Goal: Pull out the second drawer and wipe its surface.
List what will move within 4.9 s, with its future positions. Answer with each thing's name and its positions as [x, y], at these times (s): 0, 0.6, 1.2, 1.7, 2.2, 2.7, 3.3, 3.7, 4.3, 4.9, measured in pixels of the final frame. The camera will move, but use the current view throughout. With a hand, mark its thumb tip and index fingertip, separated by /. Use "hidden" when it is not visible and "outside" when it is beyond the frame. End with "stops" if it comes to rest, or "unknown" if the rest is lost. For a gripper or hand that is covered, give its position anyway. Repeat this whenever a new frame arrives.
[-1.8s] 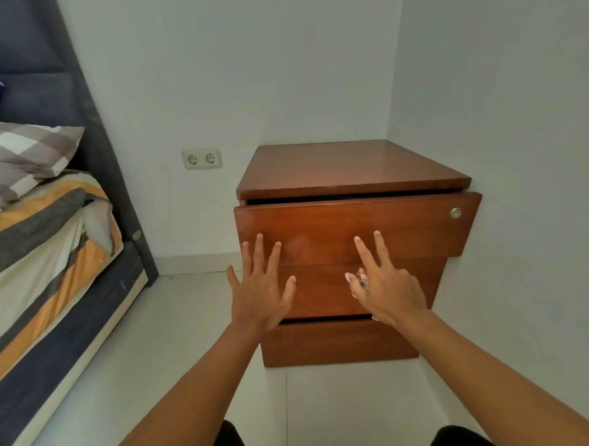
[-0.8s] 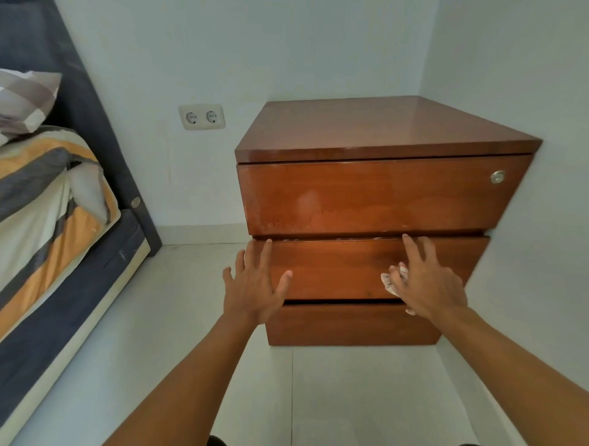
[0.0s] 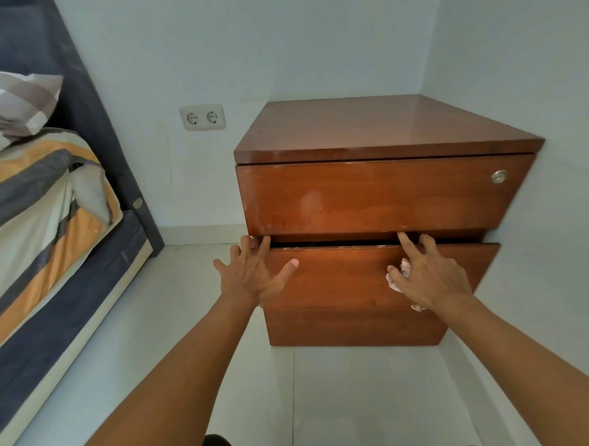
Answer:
plain wooden drawer: [370, 277] [367, 283] [374, 279] [381, 280] [385, 281] [376, 286] [363, 291] [369, 291] [371, 289] [376, 285]
red and white striped cloth: [399, 278] [293, 230] [343, 249] [453, 247] [470, 244] [478, 234] [366, 257] [464, 252] [335, 271] [451, 273]
left hand: [295, 259]/[268, 233] [281, 265]/[264, 242] [298, 259]/[277, 239] [304, 259]/[283, 240] [303, 259]/[284, 240] [299, 262]/[284, 241] [295, 276]/[279, 243] [298, 277]/[279, 244] [303, 278]/[279, 247] [309, 278]/[279, 245]
right hand: [389, 262]/[404, 230] [300, 233]/[298, 211] [338, 263]/[331, 239] [448, 261]/[441, 240] [481, 261]/[466, 241] [494, 249]/[486, 233] [359, 276]/[355, 243] [463, 264]/[459, 238] [317, 289]/[323, 260] [425, 288]/[441, 257]

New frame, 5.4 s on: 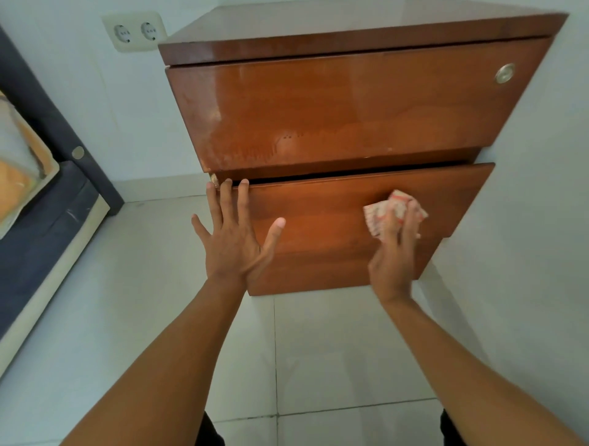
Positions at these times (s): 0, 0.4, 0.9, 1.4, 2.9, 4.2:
red and white striped cloth: [394, 214] [310, 231] [392, 222] [449, 211] [382, 243] [368, 281]
left hand: [278, 216]/[241, 180] [280, 216]/[242, 181] [281, 217]/[240, 182] [283, 218]/[241, 182] [274, 212]/[236, 177] [269, 267]/[249, 249]
right hand: [393, 244]/[395, 206] [308, 253]/[292, 224] [391, 245]/[379, 209] [447, 248]/[445, 199] [392, 252]/[396, 211] [370, 263]/[372, 238]

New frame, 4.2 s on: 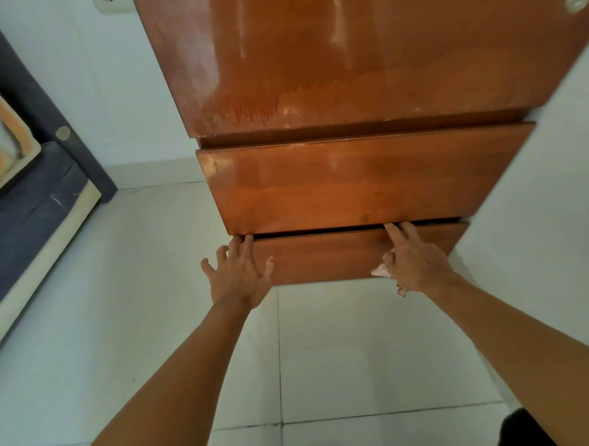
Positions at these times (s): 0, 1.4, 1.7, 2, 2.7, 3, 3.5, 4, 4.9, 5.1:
plain wooden drawer: [345, 256] [347, 272] [356, 271] [354, 273] [364, 268] [361, 269] [358, 270] [345, 272] [341, 282] [348, 285]
red and white striped cloth: [385, 272] [266, 256] [304, 254] [355, 251] [447, 241] [446, 237] [296, 248] [380, 246] [369, 262] [422, 255]
left hand: [272, 256]/[249, 236] [248, 260]/[247, 261] [275, 264]/[269, 248] [283, 259]/[274, 251] [283, 259]/[273, 246] [285, 261]/[274, 244] [257, 277]/[248, 248] [262, 274]/[248, 250] [269, 281]/[247, 252] [273, 285]/[249, 252]
right hand: [387, 251]/[389, 224] [269, 263]/[259, 245] [300, 270]/[291, 247] [356, 263]/[344, 242] [463, 257]/[451, 237] [460, 250]/[451, 237] [313, 268]/[287, 242] [388, 269]/[372, 234] [347, 273]/[360, 249] [398, 264]/[417, 241]

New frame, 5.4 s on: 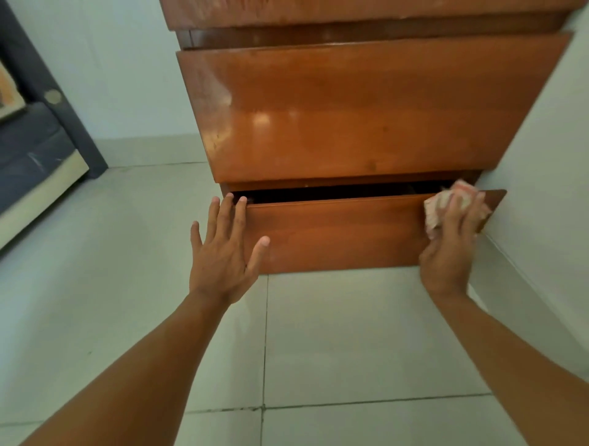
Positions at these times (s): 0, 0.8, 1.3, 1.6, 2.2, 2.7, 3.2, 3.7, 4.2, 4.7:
plain wooden drawer: [352, 234] [355, 233] [359, 235] [357, 234] [356, 234] [350, 212] [343, 196] stops
red and white striped cloth: [454, 208] [384, 241] [460, 242] [409, 253] [386, 268] [374, 246] [487, 81] hidden hidden hidden
left hand: [263, 234]/[239, 199] [256, 236]/[240, 202] [261, 235]/[239, 200] [261, 233]/[242, 199] [284, 253]/[260, 211] [286, 235]/[261, 196] [397, 69]/[384, 74] unknown
right hand: [443, 236]/[459, 193] [398, 259]/[361, 247] [456, 257]/[469, 227] [430, 225]/[428, 212] [370, 256]/[384, 213] [358, 238]/[377, 198] [440, 31]/[407, 81] unknown

